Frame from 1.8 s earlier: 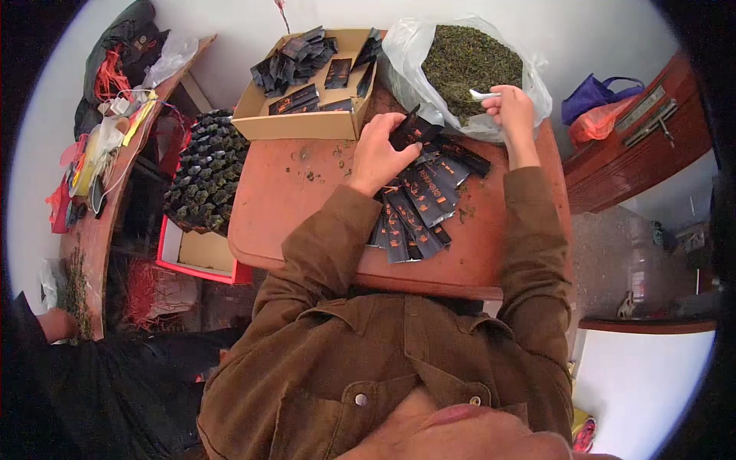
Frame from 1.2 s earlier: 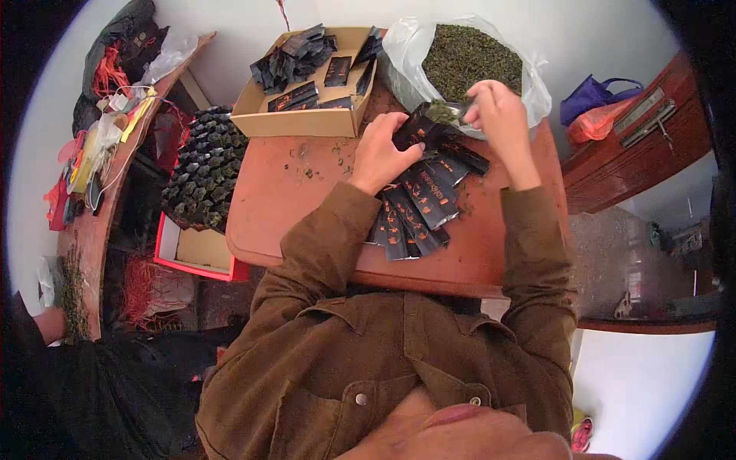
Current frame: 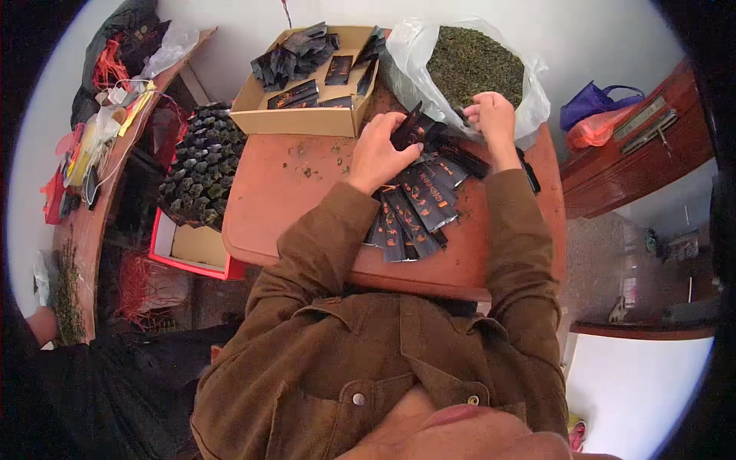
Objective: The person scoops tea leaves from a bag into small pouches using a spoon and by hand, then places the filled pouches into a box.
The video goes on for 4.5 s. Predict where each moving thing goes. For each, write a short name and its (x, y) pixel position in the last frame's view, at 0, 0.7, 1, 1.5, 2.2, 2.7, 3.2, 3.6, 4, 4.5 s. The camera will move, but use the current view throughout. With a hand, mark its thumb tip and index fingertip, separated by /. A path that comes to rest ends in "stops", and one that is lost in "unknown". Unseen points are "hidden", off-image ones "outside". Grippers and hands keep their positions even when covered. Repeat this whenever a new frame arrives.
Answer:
metal spoon: (462, 113) (473, 105) (480, 114) (492, 130) (500, 132) (488, 140) (483, 143) (472, 144) stops
black tea pouch with orange print: (415, 129) (416, 129) (412, 132) (410, 122) (282, 151) (185, 228) (200, 219) (202, 216) (197, 219) hidden
left hand: (416, 146)/(403, 121) (419, 147)/(404, 121) (418, 148)/(404, 120) (418, 146)/(402, 120) (297, 177)/(272, 148) (194, 229)/(180, 229) (210, 225)/(192, 215) (212, 224)/(191, 217) (206, 228)/(190, 221) (190, 236)/(177, 229)
right hand: (483, 95)/(473, 99) (498, 88)/(485, 92) (449, 106)/(450, 106) (532, 134)/(520, 135) (522, 142)/(525, 157) (512, 146)/(518, 157) (503, 147)/(509, 154) (496, 149)/(504, 157) (500, 148)/(508, 156) (504, 151)/(511, 152)

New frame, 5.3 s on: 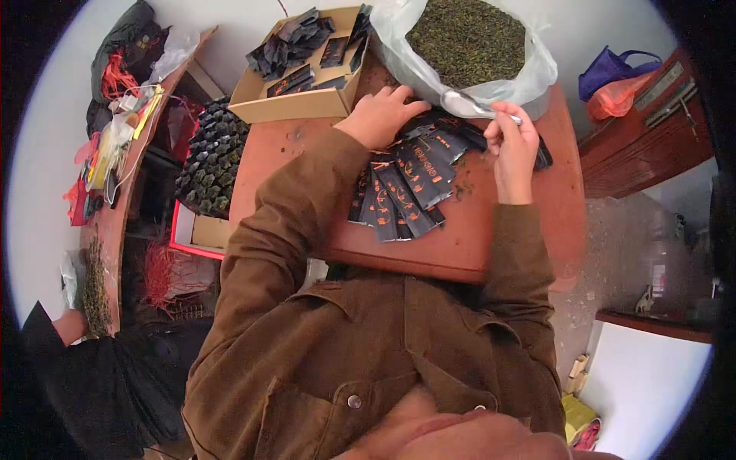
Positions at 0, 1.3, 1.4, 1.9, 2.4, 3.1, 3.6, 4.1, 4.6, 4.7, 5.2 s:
metal spoon: (471, 108) (443, 120) (442, 121) (437, 124) (448, 115) (470, 97) (449, 30) (475, 55) (460, 73) (462, 70) (475, 61)
black tea pouch with orange print: (423, 118) (414, 115) (412, 115) (412, 119) (406, 116) (395, 102) (389, 98) stops
left hand: (398, 123)/(425, 107) (405, 131)/(406, 97) (404, 133)/(406, 99) (406, 135)/(407, 100) (408, 131)/(404, 100) (398, 116)/(384, 87) (392, 111)/(376, 85) stops
right hand: (500, 112)/(494, 104) (473, 112)/(458, 109) (470, 113)/(456, 111) (461, 119)/(449, 118) (487, 112)/(470, 108) (511, 108)/(496, 99) (462, 31)/(454, 23) (486, 48)/(481, 46) (478, 58)/(468, 63) (483, 58)/(472, 61) (497, 47)/(485, 50)

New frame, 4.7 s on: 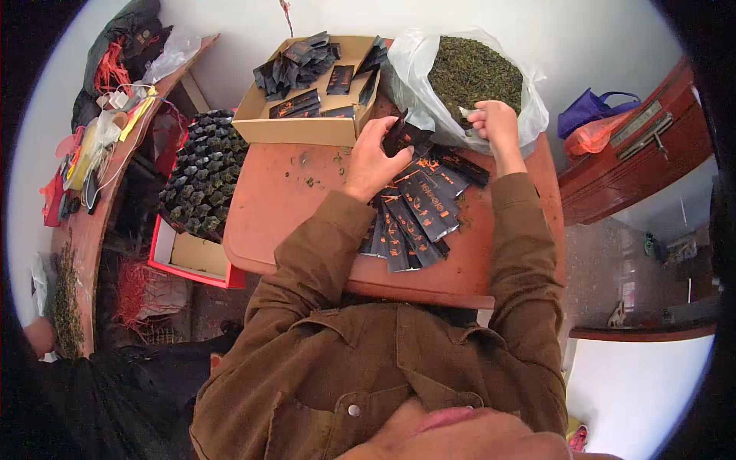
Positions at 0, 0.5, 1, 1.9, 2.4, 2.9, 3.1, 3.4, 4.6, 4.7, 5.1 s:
metal spoon: (467, 113) (485, 107) (440, 114) (463, 117) (480, 106) (447, 119) (466, 110) (496, 97) hidden hidden hidden
right hand: (488, 103)/(476, 105) (507, 97)/(495, 98) (453, 101)/(446, 102) (478, 103)/(469, 108) (505, 99)/(493, 98) (464, 99)/(458, 98) (451, 110)/(445, 107) (512, 85)/(509, 83) (493, 66)/(495, 71) (508, 64)/(507, 67) (465, 92)/(469, 96)

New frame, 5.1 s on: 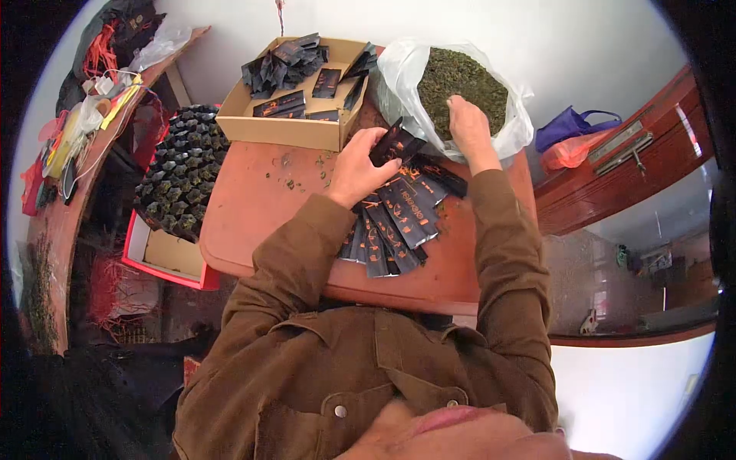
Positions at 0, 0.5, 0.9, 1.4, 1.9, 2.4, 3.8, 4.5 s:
metal spoon: hidden hidden (464, 123) (470, 120) (437, 128) (476, 132) (463, 124) (478, 119)
right hand: (451, 104)/(454, 108) (475, 107)/(477, 115) (486, 114)/(477, 117) (493, 115)/(483, 113) (457, 114)/(449, 112) (497, 111)/(495, 115) (489, 113)/(478, 114) (498, 113)/(492, 112)

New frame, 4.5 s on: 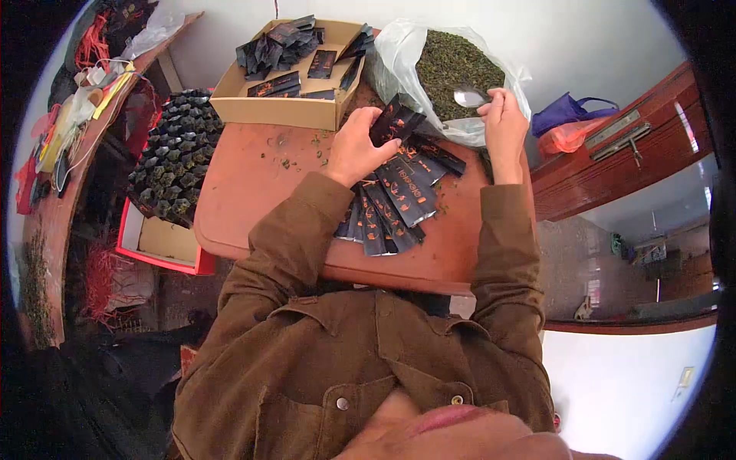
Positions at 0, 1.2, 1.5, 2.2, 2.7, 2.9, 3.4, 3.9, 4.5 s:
metal spoon: (476, 99) (447, 104) (451, 104) (497, 148) (488, 151) (481, 152) (476, 152) (467, 154) (462, 156)
black tea pouch with orange print: (396, 122) (396, 120) (392, 121) (191, 159) (149, 219) (152, 211) (147, 198) stops
left hand: (395, 141)/(380, 114) (395, 141)/(380, 114) (393, 141)/(377, 109) (212, 171)/(184, 154) (157, 222)/(143, 218) (161, 217)/(147, 209) (148, 201)/(140, 202) (151, 194)/(141, 204) (156, 189)/(142, 198)
right hand: (497, 94)/(490, 92) (477, 97)/(464, 95) (478, 119)/(471, 107) (522, 162)/(513, 157) (515, 162)/(506, 155) (510, 161)/(501, 154) (506, 159)/(496, 154) (498, 160)/(487, 153) (494, 160)/(484, 154)

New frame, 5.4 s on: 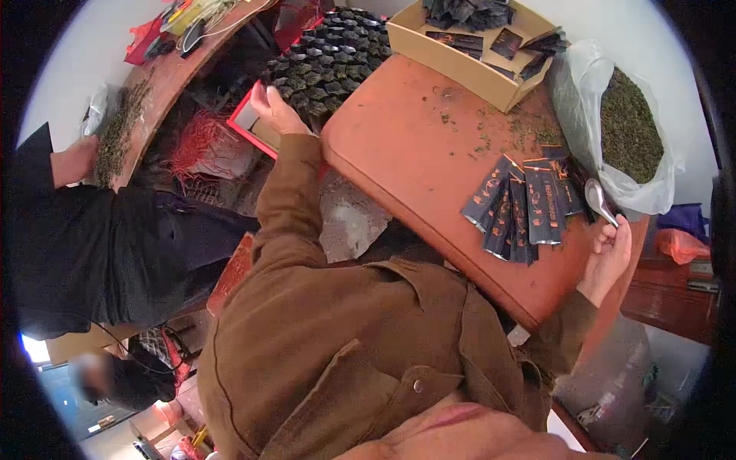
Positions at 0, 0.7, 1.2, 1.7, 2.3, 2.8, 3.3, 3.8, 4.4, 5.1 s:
metal spoon: (599, 202) (604, 205) (623, 214) (621, 213) (634, 214) (633, 216) (611, 210) (616, 205) (609, 205) (635, 176)
black tea pouch with orange print: hidden hidden hidden (590, 208) (596, 216) (592, 166) (590, 183) (587, 183) (584, 187) (577, 152)
left hand: (269, 86)/(261, 82) (492, 432)/(530, 441) (589, 233)/(604, 224) (576, 208)/(601, 199) (579, 222)/(610, 206) (577, 177)/(600, 147) (574, 187)/(596, 164) (570, 187)/(592, 163) (571, 196)/(594, 172) (570, 171)/(579, 136)
right hand: (625, 226)/(618, 215) (627, 228)/(621, 217) (640, 244)/(636, 231) (639, 244)/(634, 232) (647, 249)/(642, 233) (649, 258)/(645, 240) (629, 237)/(622, 222) (626, 234)/(621, 218) (630, 232)/(622, 217) (661, 181)/(650, 177)

